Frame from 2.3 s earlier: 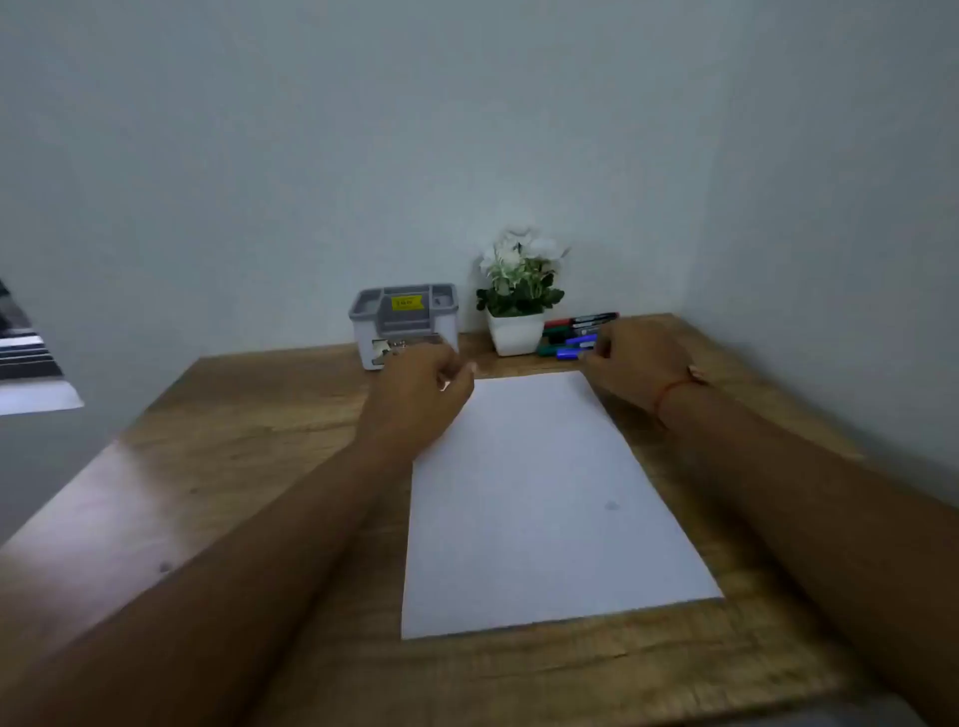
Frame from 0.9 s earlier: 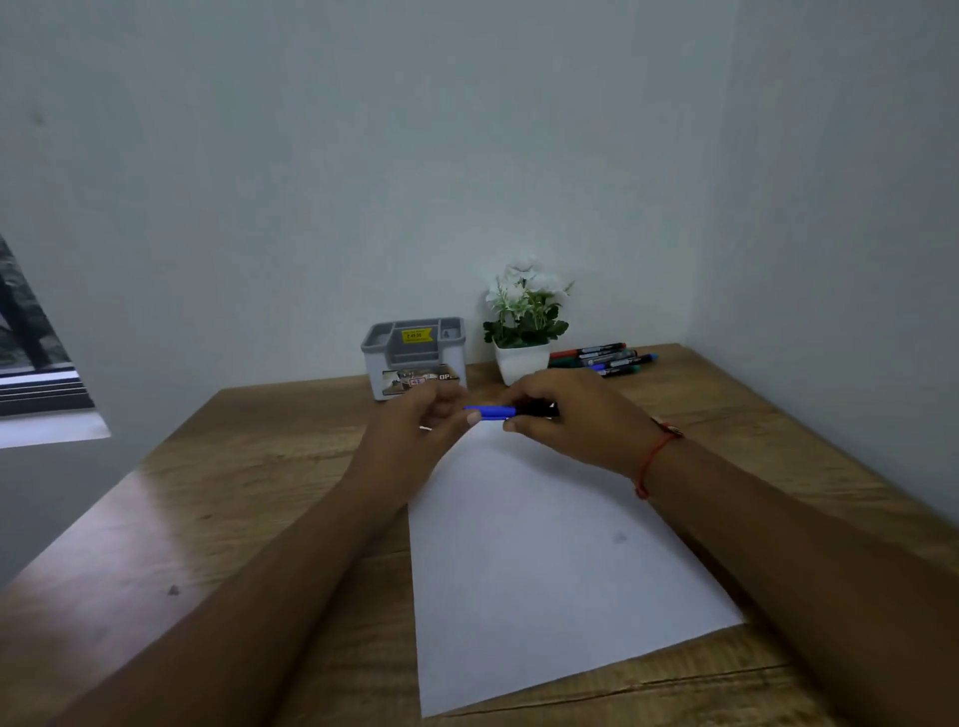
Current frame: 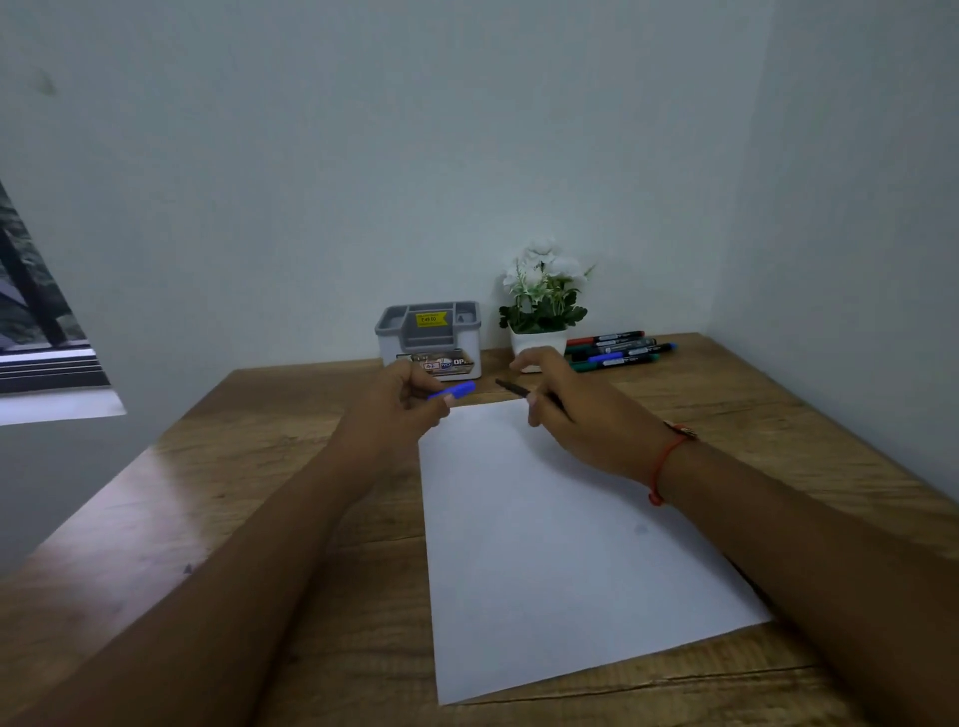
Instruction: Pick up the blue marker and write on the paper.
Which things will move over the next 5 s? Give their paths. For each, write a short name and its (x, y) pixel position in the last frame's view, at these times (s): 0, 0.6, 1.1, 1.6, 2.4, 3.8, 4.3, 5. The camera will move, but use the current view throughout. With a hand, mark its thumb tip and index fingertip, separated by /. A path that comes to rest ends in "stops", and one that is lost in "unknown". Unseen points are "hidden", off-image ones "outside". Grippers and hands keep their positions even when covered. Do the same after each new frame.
white sheet of paper: (551, 540) (557, 533) (573, 526) (570, 518) stops
blue marker: (536, 396) (558, 425) (558, 358) (491, 389) (480, 390) stops
blue marker cap: (457, 391) (408, 403) (382, 399) (390, 420) stops
left hand: (450, 400)/(443, 392) (429, 411)/(430, 404) (395, 396)/(408, 392) (425, 426)/(424, 421) (420, 425)/(423, 410) stops
right hand: (533, 394)/(510, 377) (518, 456)/(523, 427) (519, 352)/(508, 382) (456, 418)/(452, 412) (449, 420)/(448, 420) (440, 419)/(452, 419) (441, 420)/(449, 421) (448, 418)/(457, 424)

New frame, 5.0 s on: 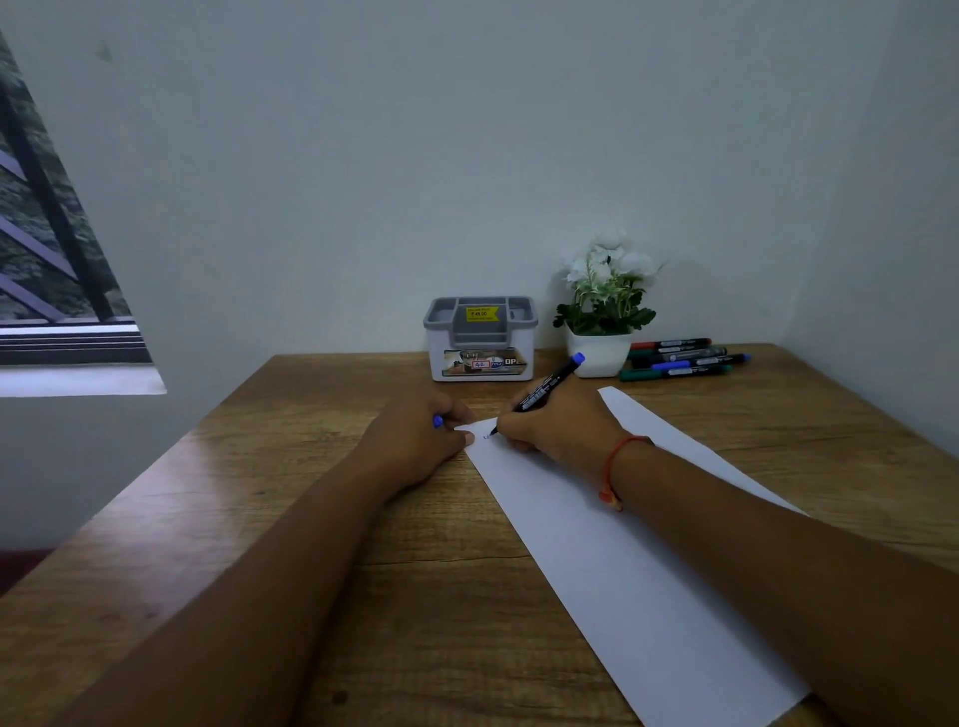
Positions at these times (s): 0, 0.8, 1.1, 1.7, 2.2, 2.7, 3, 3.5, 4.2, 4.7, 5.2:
blue marker: (539, 393) (540, 384) (541, 384) (550, 382) (570, 366) (542, 376) (548, 378) (552, 375) (546, 373) (542, 375) (540, 365)
blue marker cap: (437, 421) (438, 422) (437, 421) (437, 421) (429, 401) (436, 379) (446, 390) (461, 398) (467, 385) (493, 382) (496, 369)
left hand: (472, 431)/(475, 411) (472, 429)/(476, 410) (472, 430)/(475, 411) (470, 428)/(474, 410) (430, 365)/(447, 367) (424, 355)/(452, 372) (437, 359)/(457, 374) (452, 367)/(466, 388) (457, 359)/(473, 381) (481, 371)/(490, 376) (483, 364)/(491, 363)
right hand: (503, 424)/(510, 431) (511, 412)/(515, 433) (511, 410)/(515, 431) (518, 409)/(519, 417) (542, 357)/(530, 364) (529, 366)/(511, 365) (536, 373)/(516, 370) (524, 373)/(515, 374) (523, 374)/(528, 373) (518, 380)/(521, 371) (518, 358)/(515, 370)

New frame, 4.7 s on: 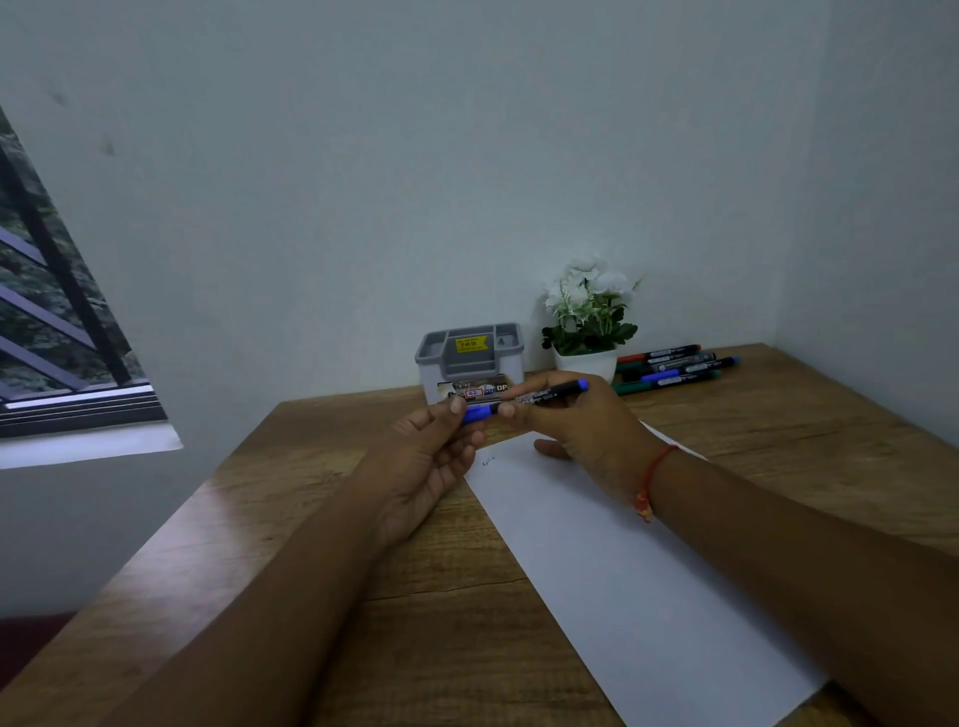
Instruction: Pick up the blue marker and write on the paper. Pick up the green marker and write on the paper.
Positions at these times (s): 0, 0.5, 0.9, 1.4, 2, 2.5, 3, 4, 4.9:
blue marker: (524, 400) (521, 391) (386, 319) (418, 340) (422, 351) stops
blue marker cap: (477, 412) (478, 400) (351, 318) (406, 316) (414, 331) stops
green marker: (667, 382) (667, 382) (667, 382) (667, 382) (667, 382) (640, 399) (570, 387) (535, 403) (522, 426)
green marker cap: (631, 387) (631, 387) (631, 387) (631, 387) (629, 396) (628, 403) (545, 388) (422, 414) (427, 454)
left hand: (464, 403)/(476, 406) (466, 396)/(474, 394) (372, 320)/(335, 309) (408, 323)/(405, 303) (479, 416)/(475, 406) (497, 452)/(493, 446) (504, 425)/(497, 412) (410, 394)/(424, 384) (457, 477)/(471, 465)
right hand: (498, 408)/(501, 399) (497, 388)/(497, 398) (515, 414)/(528, 417) (519, 418)/(537, 419) (582, 379)/(603, 385) (639, 387)/(643, 377) (565, 392)/(552, 380) (538, 403)/(518, 404) (471, 471)/(469, 467)

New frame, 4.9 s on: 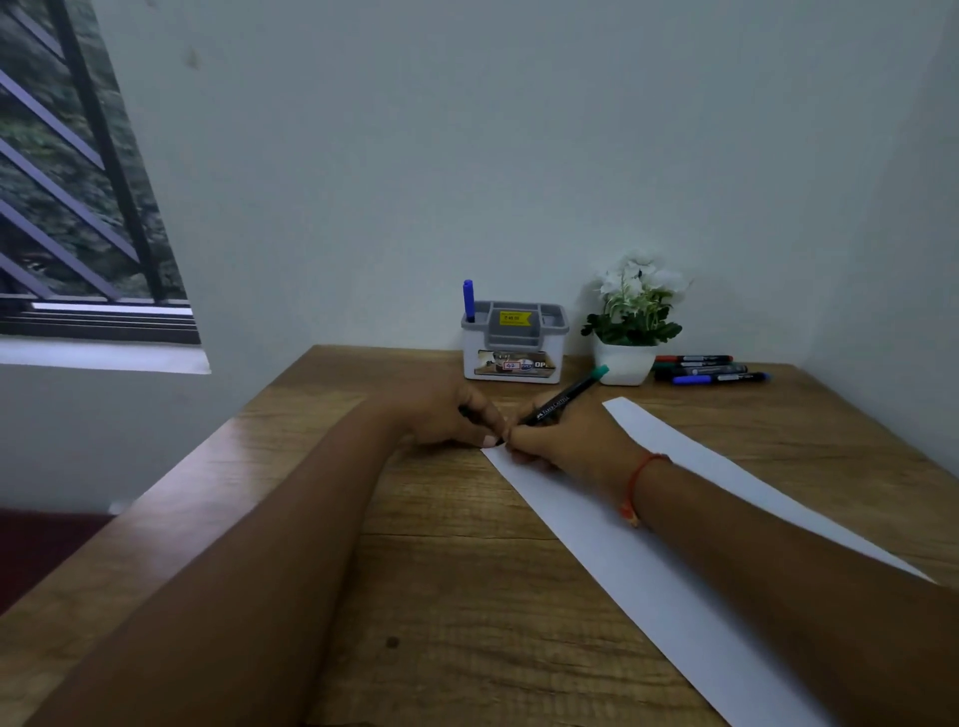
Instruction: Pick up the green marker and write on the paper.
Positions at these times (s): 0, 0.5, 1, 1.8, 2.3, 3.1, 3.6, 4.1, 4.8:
green marker: (559, 403) (550, 406) (552, 402) (556, 397) (558, 396) (565, 398) (582, 389) (572, 402) (573, 394)
right hand: (512, 436)/(509, 433) (510, 446)/(510, 442) (504, 429)/(510, 441) (507, 427)/(516, 442) (507, 422)/(517, 436) (516, 423)/(519, 434) (531, 417)/(533, 423) (520, 433)/(523, 431) (517, 420)/(533, 422)

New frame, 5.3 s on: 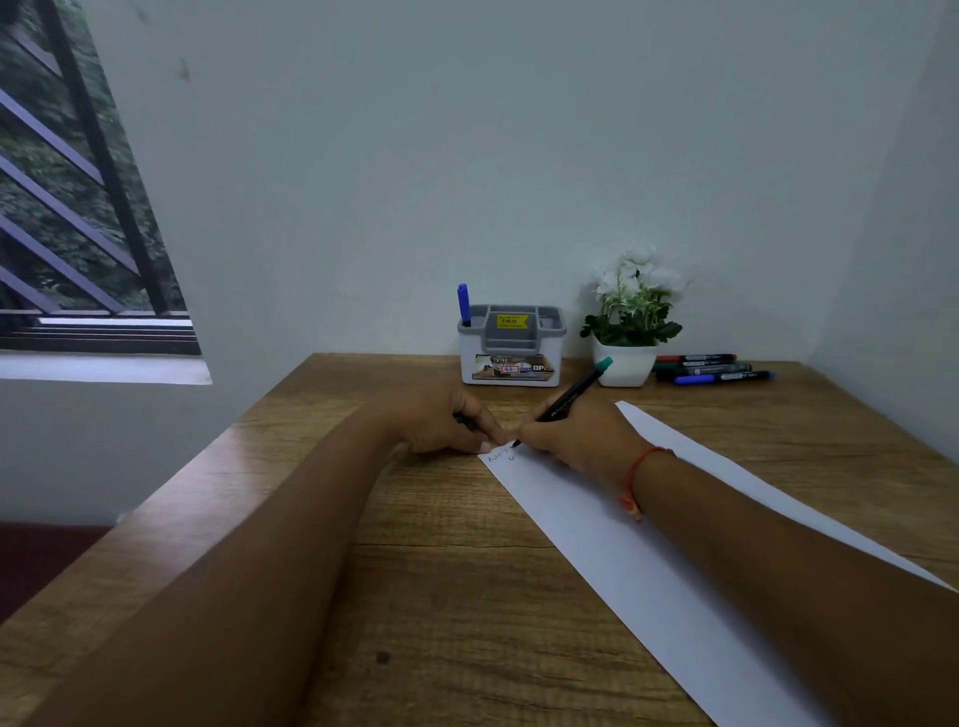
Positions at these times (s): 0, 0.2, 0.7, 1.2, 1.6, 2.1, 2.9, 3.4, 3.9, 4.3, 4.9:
green marker: (565, 400) (566, 401) (574, 394) (566, 406) (570, 400) (572, 394) (573, 393) (577, 392) (585, 381) (589, 370) (553, 376)
green marker cap: (463, 420) (462, 419) (462, 420) (462, 419) (461, 419) (463, 419) (463, 419) (462, 420) (463, 420) (454, 376) (473, 363)
left hand: (491, 446)/(509, 436) (491, 446)/(509, 436) (489, 446)/(510, 438) (491, 447)/(510, 439) (491, 445)/(510, 437) (490, 445)/(510, 439) (493, 447)/(510, 439) (490, 446)/(510, 439) (497, 446)/(513, 439) (459, 353)/(481, 348) (467, 340)/(479, 345)
right hand: (517, 431)/(528, 434) (516, 431)/(527, 434) (530, 427)/(529, 422) (532, 428)/(530, 427) (531, 422)/(541, 430) (538, 420)/(539, 420) (538, 417)/(539, 421) (537, 417)/(539, 423) (550, 396)/(549, 405) (578, 358)/(555, 363) (547, 371)/(526, 364)

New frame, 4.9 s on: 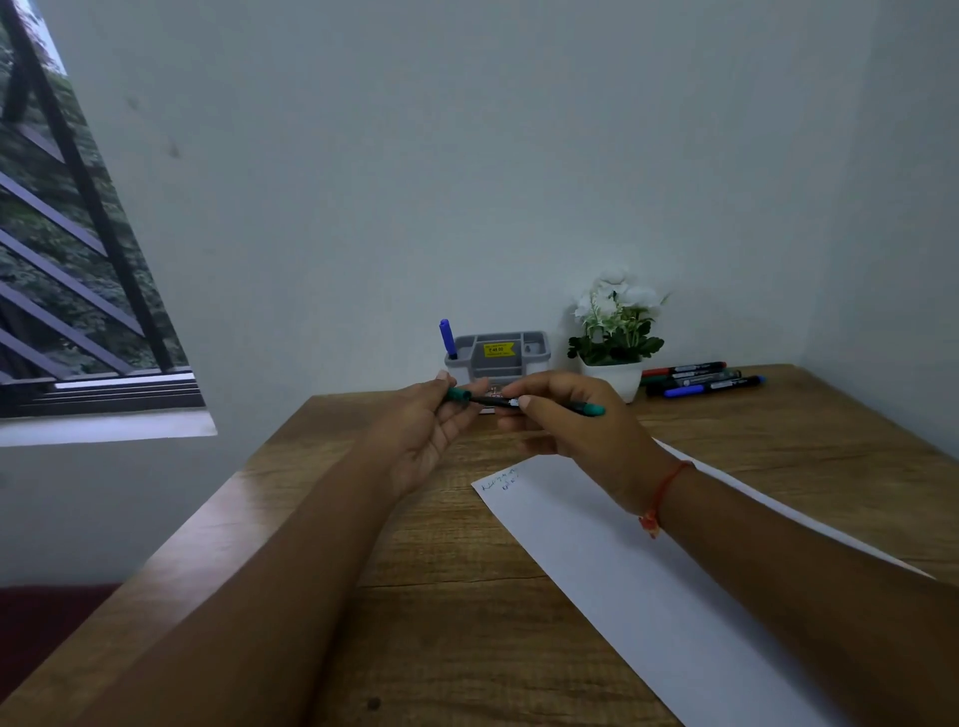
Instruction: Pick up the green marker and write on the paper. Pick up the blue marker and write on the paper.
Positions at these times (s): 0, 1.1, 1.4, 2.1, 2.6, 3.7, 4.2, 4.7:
green marker: (532, 403) (542, 390) (526, 370) (447, 307) (464, 354) stops
green marker cap: (457, 396) (497, 385) (491, 365) (442, 299) (461, 341) stops
blue marker: (712, 387) (712, 387) (712, 387) (712, 387) (712, 387) (685, 401) (601, 355) (529, 391)
left hand: (449, 374)/(461, 378) (483, 369)/(492, 371) (474, 350)/(477, 345) (457, 300)/(445, 305) (491, 353)/(457, 312) (519, 432)/(502, 406) (522, 410)/(518, 406) (519, 382)/(546, 394)
right hand: (525, 400)/(504, 395) (536, 378)/(530, 399) (561, 342)/(538, 368) (547, 414)/(571, 431) (547, 425)/(570, 440) (694, 399)/(684, 390) (603, 351)/(599, 361) (526, 392)/(519, 409)

